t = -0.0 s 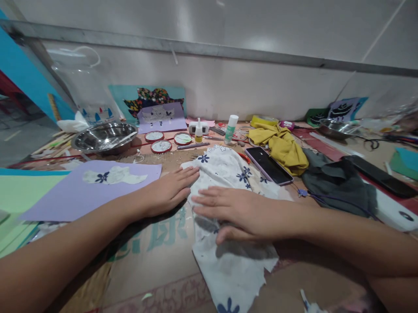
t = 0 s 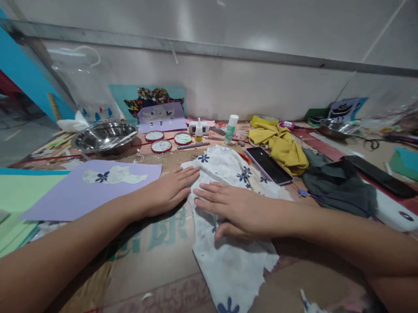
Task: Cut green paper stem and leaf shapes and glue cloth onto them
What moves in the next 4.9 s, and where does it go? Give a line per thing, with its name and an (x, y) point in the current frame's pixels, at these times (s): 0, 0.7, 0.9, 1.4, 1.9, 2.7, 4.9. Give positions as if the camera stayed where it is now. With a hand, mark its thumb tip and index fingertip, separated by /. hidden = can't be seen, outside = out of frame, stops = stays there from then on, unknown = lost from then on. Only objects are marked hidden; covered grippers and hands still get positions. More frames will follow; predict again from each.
left hand: (191, 190)/(202, 175) (192, 190)/(202, 176) (192, 191)/(201, 175) (191, 191)/(202, 176) (202, 205)/(204, 175) (188, 177)/(190, 157) (199, 202)/(204, 181)

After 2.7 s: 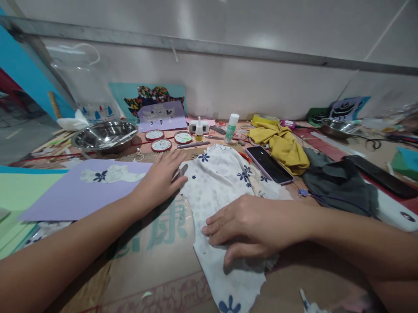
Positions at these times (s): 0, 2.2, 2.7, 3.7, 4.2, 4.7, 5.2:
left hand: (188, 176)/(189, 156) (199, 201)/(204, 180) (195, 190)/(203, 175) (191, 184)/(192, 169) (191, 183)/(192, 170) (199, 192)/(197, 187) (195, 192)/(197, 186)

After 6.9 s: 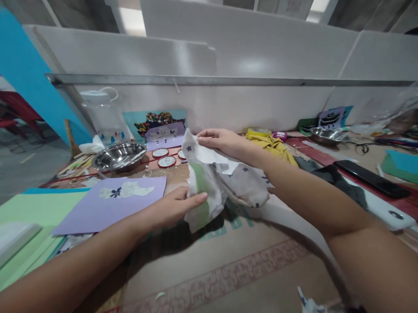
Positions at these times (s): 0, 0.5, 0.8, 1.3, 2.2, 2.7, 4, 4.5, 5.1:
white cloth with blue flowers: (222, 180) (197, 168) (191, 166) (187, 158) (187, 151) (189, 156) hidden (184, 162) (189, 164)
light green paper leaf shape: (202, 191) (179, 171) (179, 168) (179, 142) (168, 139) (175, 146) hidden (168, 140) (181, 148)
scissors with red and yellow handles: (239, 168) (239, 168) (231, 176) (246, 142) (217, 187) (218, 187) (224, 183) (218, 192) (219, 186)
left hand: (209, 195)/(208, 197) (177, 155)/(180, 154) (169, 147)/(177, 148) (164, 132)/(173, 130) (159, 128)/(165, 124) (168, 133)/(174, 130) unknown
right hand: (195, 141)/(196, 141) (238, 161)/(233, 160) (235, 181)/(224, 172) (236, 160)/(226, 146) (217, 180)/(198, 195) (217, 181)/(200, 192) (228, 173)/(203, 184) (221, 184)/(198, 196) (217, 186)/(202, 190)

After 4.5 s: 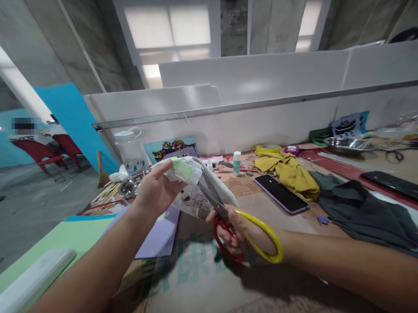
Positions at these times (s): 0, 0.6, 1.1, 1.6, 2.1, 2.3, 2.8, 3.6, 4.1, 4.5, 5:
white cloth with blue flowers: (196, 189) (200, 191) (197, 191) (198, 187) (197, 185) (196, 184) (198, 187) (199, 190) (201, 192) (203, 196) (204, 197)
light green paper leaf shape: (182, 170) (193, 175) (190, 174) (192, 176) (191, 175) (191, 174) (191, 175) (194, 179) (197, 183) (199, 186) (199, 187)
scissors with red and yellow handles: (229, 217) (229, 211) stops
left hand: (173, 160)/(182, 158) (185, 167)/(193, 165) (195, 169)/(194, 167) (197, 176)/(198, 169) (197, 179)/(196, 174) (197, 181)/(192, 180) (199, 181)/(194, 185) (200, 183)/(195, 189) (202, 190)/(199, 193) (207, 194)/(205, 192) (198, 175)/(200, 182)
right hand: (230, 209)/(211, 222) (227, 211)/(214, 215) (226, 214)/(213, 217) (228, 215)/(211, 218) (227, 213)/(213, 216) (227, 214)/(214, 216) (231, 211)/(213, 214) (227, 213)/(215, 214) stops

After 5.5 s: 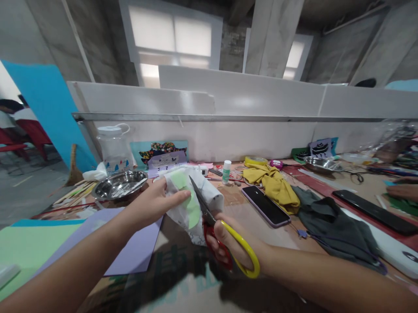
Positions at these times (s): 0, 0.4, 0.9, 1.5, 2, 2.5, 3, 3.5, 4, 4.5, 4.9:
white cloth with blue flowers: (194, 203) (195, 203) (195, 205) (194, 204) (197, 205) (198, 205) (197, 206) (199, 204) (199, 204) (202, 206) (203, 206)
light green paper leaf shape: (188, 198) (189, 200) (187, 199) (187, 198) (192, 202) (192, 203) (188, 198) (193, 204) (191, 205) (194, 208) (194, 209)
left hand: (193, 193)/(189, 185) (195, 195)/(192, 185) (190, 188)/(186, 194) (190, 185)/(185, 190) (194, 192)/(189, 194) (193, 192)/(191, 194) (187, 178)/(188, 178) (194, 189)/(191, 180) (194, 191)/(191, 181) (197, 196)/(194, 187) (198, 198)/(197, 185)
right hand: (216, 224)/(208, 233) (216, 226)/(208, 231) (214, 226)/(202, 229) (214, 226)/(202, 229) (218, 222)/(216, 243) (219, 226)/(212, 233) (215, 227)/(207, 230) (217, 223)/(213, 236) (219, 225)/(208, 233) (219, 223)/(218, 245) (217, 226)/(213, 238)

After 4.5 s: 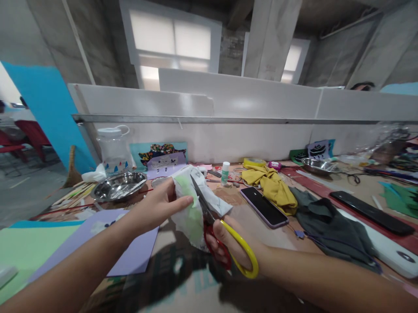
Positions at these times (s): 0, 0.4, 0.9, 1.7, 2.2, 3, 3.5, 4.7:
white cloth with blue flowers: (201, 207) (201, 207) (202, 204) (204, 205) (204, 207) (206, 217) (205, 221) (214, 209)
light green paper leaf shape: (192, 209) (193, 210) (192, 214) (190, 216) (186, 208) (181, 224) (180, 235) (176, 225)
scissors with red and yellow handles: (214, 223) (215, 224) (216, 221) (215, 223) (215, 221) (230, 207) (230, 210) (237, 180)
left hand: (195, 196)/(192, 188) (196, 198)/(195, 186) (195, 201)/(197, 185) (194, 205)/(195, 192) (195, 194)/(195, 188) (190, 205)/(197, 192) (195, 220)/(195, 211) (187, 209)/(197, 184)
right hand: (216, 223)/(215, 245) (214, 226)/(211, 238) (218, 221)/(205, 234) (217, 226)/(207, 236) (215, 221)/(198, 225) (225, 220)/(218, 217) (232, 222)/(219, 223) (231, 188)/(224, 188)

